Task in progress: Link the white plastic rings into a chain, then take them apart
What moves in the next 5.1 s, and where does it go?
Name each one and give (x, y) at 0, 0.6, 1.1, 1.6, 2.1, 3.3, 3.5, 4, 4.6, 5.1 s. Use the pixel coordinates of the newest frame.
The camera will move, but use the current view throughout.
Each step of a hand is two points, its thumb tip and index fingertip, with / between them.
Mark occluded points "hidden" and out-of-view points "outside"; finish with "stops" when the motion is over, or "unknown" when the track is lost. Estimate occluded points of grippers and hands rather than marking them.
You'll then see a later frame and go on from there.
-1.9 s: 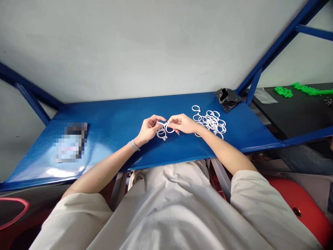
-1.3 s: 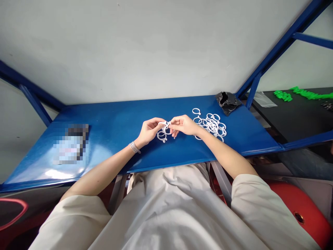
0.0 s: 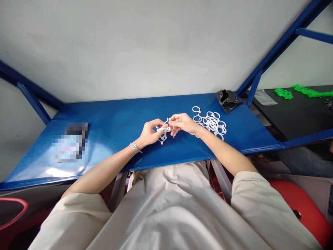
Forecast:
left hand: (168, 125)/(167, 129) (168, 126)/(166, 123) (171, 131)/(171, 123) (168, 132)/(171, 126) (163, 123)/(167, 124) (170, 130)/(168, 132) (169, 135)/(168, 135) (169, 130)/(164, 130) (166, 120)/(163, 122) (169, 127)/(165, 124)
right hand: (166, 123)/(169, 125) (166, 127)/(171, 126) (164, 129)/(169, 125) (165, 125)/(169, 125) (195, 112)/(197, 112) (168, 130)/(169, 129) (167, 137)/(170, 134) (167, 127)/(168, 130) (166, 124)/(168, 128) (164, 123)/(168, 127)

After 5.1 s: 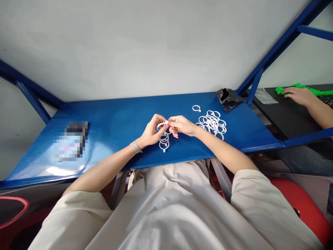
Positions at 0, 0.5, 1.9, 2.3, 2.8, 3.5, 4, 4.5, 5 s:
white plastic ring: (169, 128) (168, 119) (163, 124) (162, 123) hidden hidden hidden hidden hidden
white plastic ring: (196, 108) (196, 108) hidden (197, 107) (172, 123) (169, 123) (167, 128) (168, 127) (167, 118)
left hand: (169, 126)/(165, 123) (168, 126)/(165, 120) (167, 127)/(166, 121) (167, 125)/(165, 123) (165, 129)/(160, 126) (167, 122)/(163, 125) (170, 128)/(166, 132) (167, 125)/(162, 131) (167, 122)/(160, 120)
right hand: (164, 122)/(168, 126) (169, 115)/(172, 118) (176, 110)/(177, 108) (196, 109)/(197, 110) (168, 122)/(173, 123) (167, 127)/(167, 124) (164, 131)/(168, 133) (169, 129)/(167, 131) (169, 119)/(168, 121)

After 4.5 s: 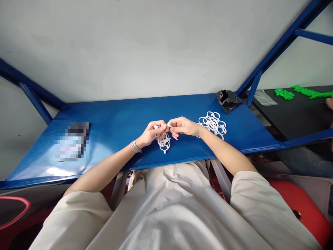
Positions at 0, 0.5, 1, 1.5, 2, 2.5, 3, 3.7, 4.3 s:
white plastic ring: (169, 127) (167, 118) (170, 127) (169, 117) (165, 124) (165, 126) (161, 125) hidden hidden
white plastic ring: hidden hidden hidden hidden hidden hidden (203, 119) (172, 122) (169, 124)
left hand: (168, 126)/(162, 132) (167, 123)/(160, 121) (165, 120)/(165, 120) (169, 126)/(165, 118) (170, 128)/(168, 121) (170, 129)/(168, 126) (169, 126)/(162, 125) (165, 120)/(165, 126) (169, 125)/(165, 127)
right hand: (170, 130)/(167, 131) (169, 119)/(169, 121) (167, 124)/(169, 126) (171, 117)/(173, 119) (166, 125)/(167, 121) (166, 124)/(166, 124) (200, 120)/(201, 117) (171, 120)/(173, 116) (166, 120)/(170, 125)

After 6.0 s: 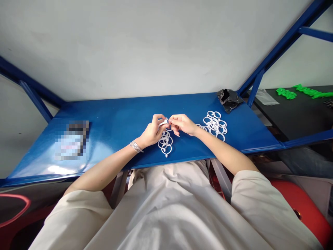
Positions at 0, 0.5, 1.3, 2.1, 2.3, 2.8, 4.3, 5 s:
white plastic ring: (169, 124) (168, 120) (165, 125) (163, 124) (163, 124) (161, 125) hidden hidden
white plastic ring: hidden hidden hidden (197, 127) (197, 127) (197, 127) (167, 126) (169, 127)
left hand: (167, 124)/(165, 120) (167, 123)/(165, 118) (168, 128)/(167, 119) (170, 128)/(165, 121) (169, 127)/(164, 124) (167, 124)/(162, 131) (169, 129)/(160, 135) (165, 120)/(162, 122)
right hand: (166, 120)/(170, 125) (168, 118)/(169, 122) (166, 120)/(168, 119) (190, 110)/(190, 109) (200, 116)/(203, 117) (195, 125)/(193, 125) (168, 130)/(176, 131) (166, 123)/(169, 129)

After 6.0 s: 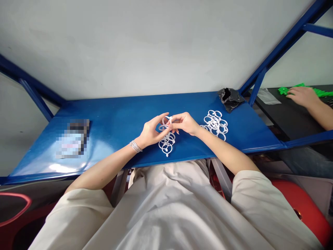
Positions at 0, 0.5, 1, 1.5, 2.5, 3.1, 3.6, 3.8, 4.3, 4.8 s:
white plastic ring: (167, 122) (166, 126) (163, 126) (161, 125) hidden hidden hidden hidden hidden hidden
white plastic ring: hidden hidden hidden hidden (186, 116) (168, 118) (169, 126) (167, 129) (168, 121) (170, 125)
white plastic ring: hidden hidden hidden hidden (184, 119) (172, 120) (181, 119) (185, 119) hidden hidden
left hand: (170, 128)/(169, 115) (169, 131)/(168, 127) (168, 128)/(162, 127) (168, 126)/(159, 131) (169, 118)/(165, 123) (170, 122)/(168, 122) (172, 126)/(167, 130) (172, 131)/(165, 134) (164, 115)/(165, 121) (165, 120)/(164, 120)
right hand: (166, 126)/(169, 124) (170, 123)/(172, 123) (180, 120)/(180, 117) (200, 130)/(196, 130) (186, 115)/(187, 114) (171, 120)/(172, 116) (168, 126)/(171, 127) (167, 134)/(175, 132) (171, 116)/(171, 122) (168, 121)/(172, 125)

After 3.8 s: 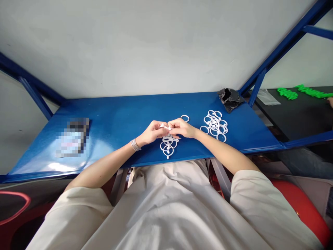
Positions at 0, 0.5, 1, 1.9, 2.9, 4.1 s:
white plastic ring: (167, 128) (168, 121) (170, 124) (167, 121) (165, 128) (158, 120)
white plastic ring: (185, 119) hidden hidden hidden hidden (175, 118)
left hand: (172, 131)/(165, 134) (164, 114)/(165, 120) (165, 119)/(164, 119) (173, 130)/(168, 116) (171, 130)/(168, 128) (164, 116)/(160, 127)
right hand: (166, 134)/(174, 132) (170, 116)/(171, 121) (168, 121)/(172, 125) (168, 124)/(169, 126) (167, 124)/(169, 124) (174, 119)/(175, 119)

